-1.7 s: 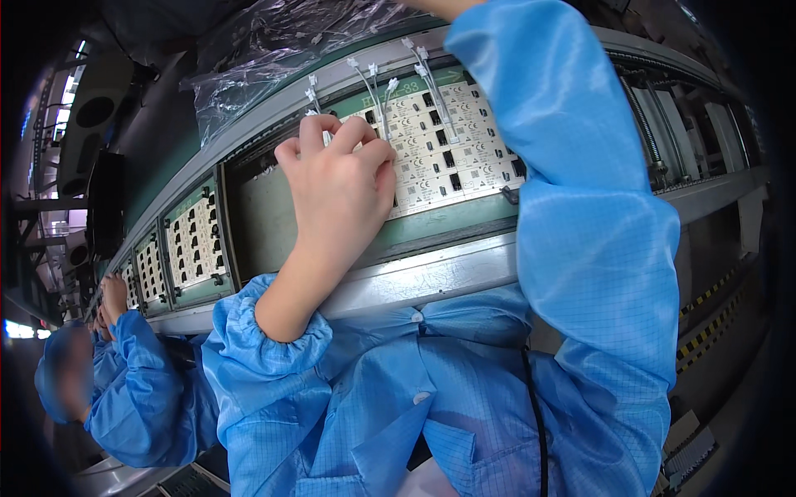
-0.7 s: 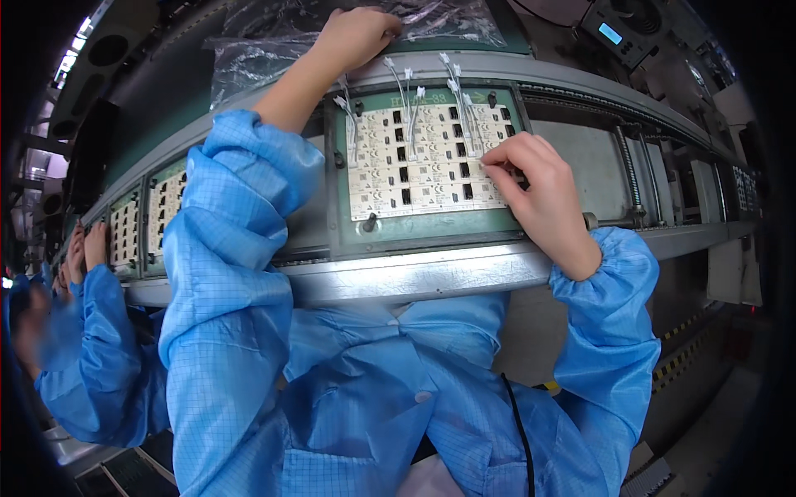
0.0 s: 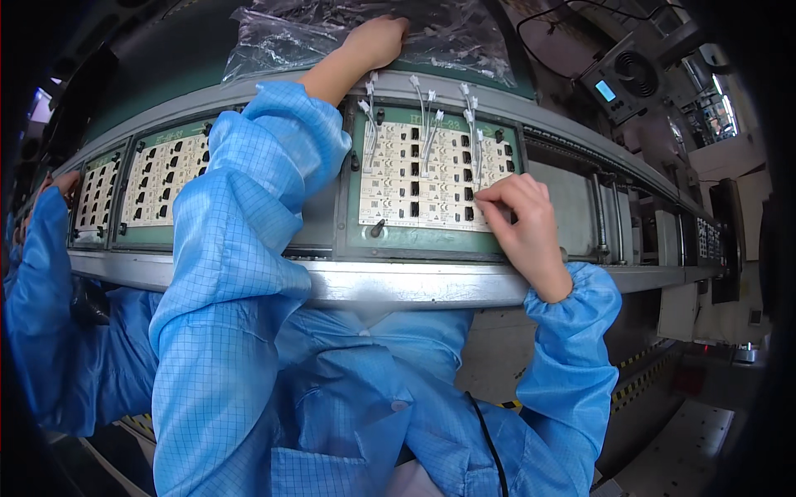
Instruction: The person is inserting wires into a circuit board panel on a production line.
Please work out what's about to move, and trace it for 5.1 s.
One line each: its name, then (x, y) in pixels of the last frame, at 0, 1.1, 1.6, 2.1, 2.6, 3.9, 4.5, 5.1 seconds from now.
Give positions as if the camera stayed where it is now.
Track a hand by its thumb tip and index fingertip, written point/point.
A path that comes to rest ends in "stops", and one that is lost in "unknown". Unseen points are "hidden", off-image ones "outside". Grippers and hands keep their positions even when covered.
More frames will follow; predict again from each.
grey wire with white connector: hidden (290, 65) (372, 151) (366, 155) (371, 155) stops
grey wire with white connector: hidden hidden hidden (487, 105) (489, 120) (458, 137) (428, 170) (440, 165)
left hand: (393, 40)/(398, 34) (279, 104)/(282, 89) (358, 197)/(361, 191) (353, 191)/(355, 186) (353, 211)/(362, 198) (296, 16)/(296, 14) (300, 21)/(315, 16) (337, 14)/(348, 10)
right hand: (484, 207)/(484, 202) (400, 39)/(392, 32) (453, 13)/(459, 5) (518, 78)/(514, 89) (500, 134)/(491, 117) (473, 184)/(469, 170) (441, 205)/(441, 201) (461, 189)/(447, 174)

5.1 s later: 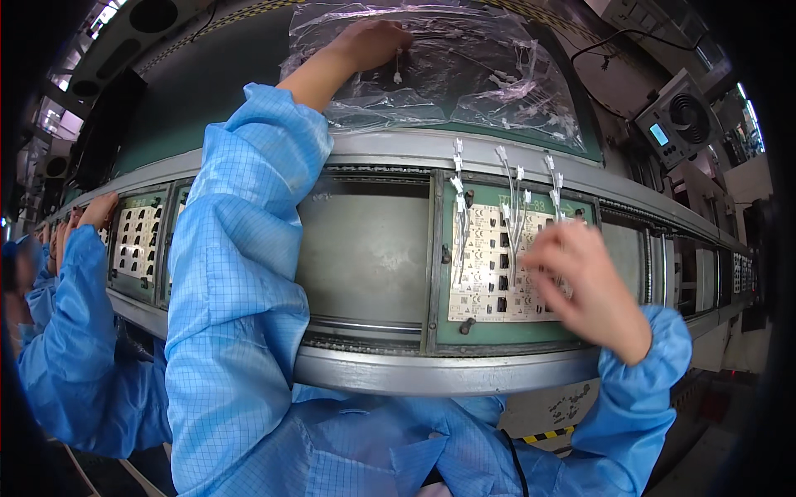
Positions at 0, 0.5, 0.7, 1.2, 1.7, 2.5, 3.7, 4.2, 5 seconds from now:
grey wire with white connector: (398, 62) (380, 43) (380, 80) (477, 196) (492, 262) (480, 257) (475, 257) (468, 261) (473, 266)
grey wire with white connector: hidden hidden hidden (610, 120) (564, 261) hidden (574, 274) hidden hidden
grey wire with white connector: hidden hidden hidden hidden hidden hidden hidden (564, 264) (530, 260)
left hand: (393, 47)/(404, 42) (354, 7)/(346, 6) (349, 60)/(338, 51) (482, 184)/(471, 176) (485, 278)/(476, 272) (476, 298)/(480, 293) (463, 303)/(463, 300) (451, 307)/(462, 300) (453, 322)/(471, 304)
right hand: (542, 274)/(530, 259) (408, 42)/(394, 34) (406, 41)/(403, 36) (637, 125)/(627, 116) (571, 298)/(575, 292) (514, 74)/(505, 65) (629, 85)/(616, 67) (576, 274)/(573, 261) (542, 312)/(533, 299)

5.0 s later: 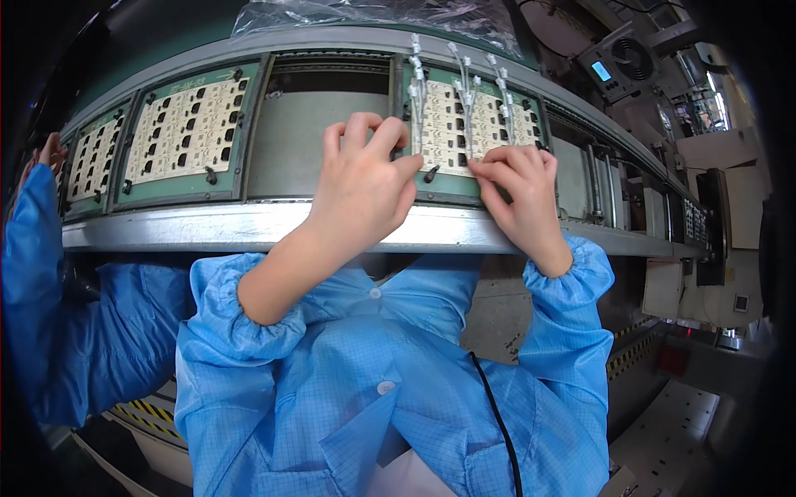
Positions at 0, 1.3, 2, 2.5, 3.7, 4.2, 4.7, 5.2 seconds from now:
left hand: (401, 179)/(417, 161) (497, 92)/(501, 82) (502, 88)/(497, 80) (461, 66)/(468, 53) (472, 84)/(473, 79) (478, 96)/(479, 89) (480, 88)/(468, 84) (411, 24)/(401, 20)
right hand: (487, 181)/(477, 166) (535, 103)/(534, 97) (543, 100)/(528, 89) (523, 79)/(511, 73) (508, 88)/(508, 78) (506, 90)/(500, 81) (509, 87)/(496, 75) (529, 76)/(512, 63)

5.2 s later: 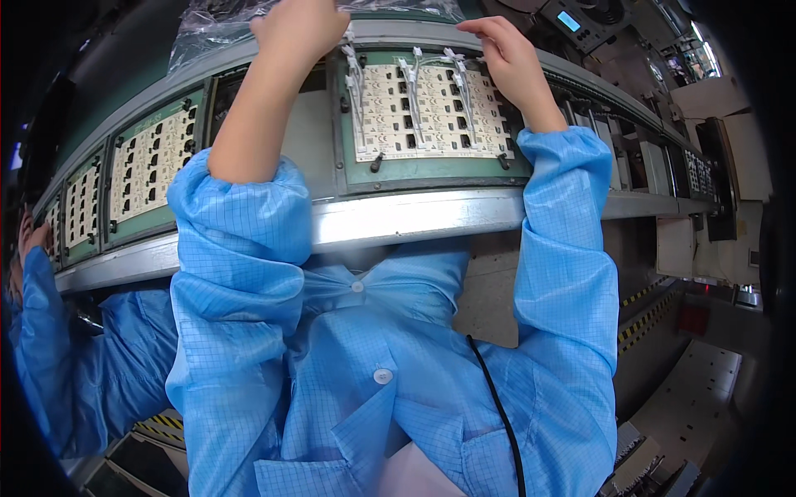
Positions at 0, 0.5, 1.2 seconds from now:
left hand: (345, 12)/(337, 11) (368, 35)/(375, 33) (390, 57)/(390, 49)
right hand: (482, 37)/(461, 28) (404, 49)/(413, 45) (449, 35)/(437, 29)

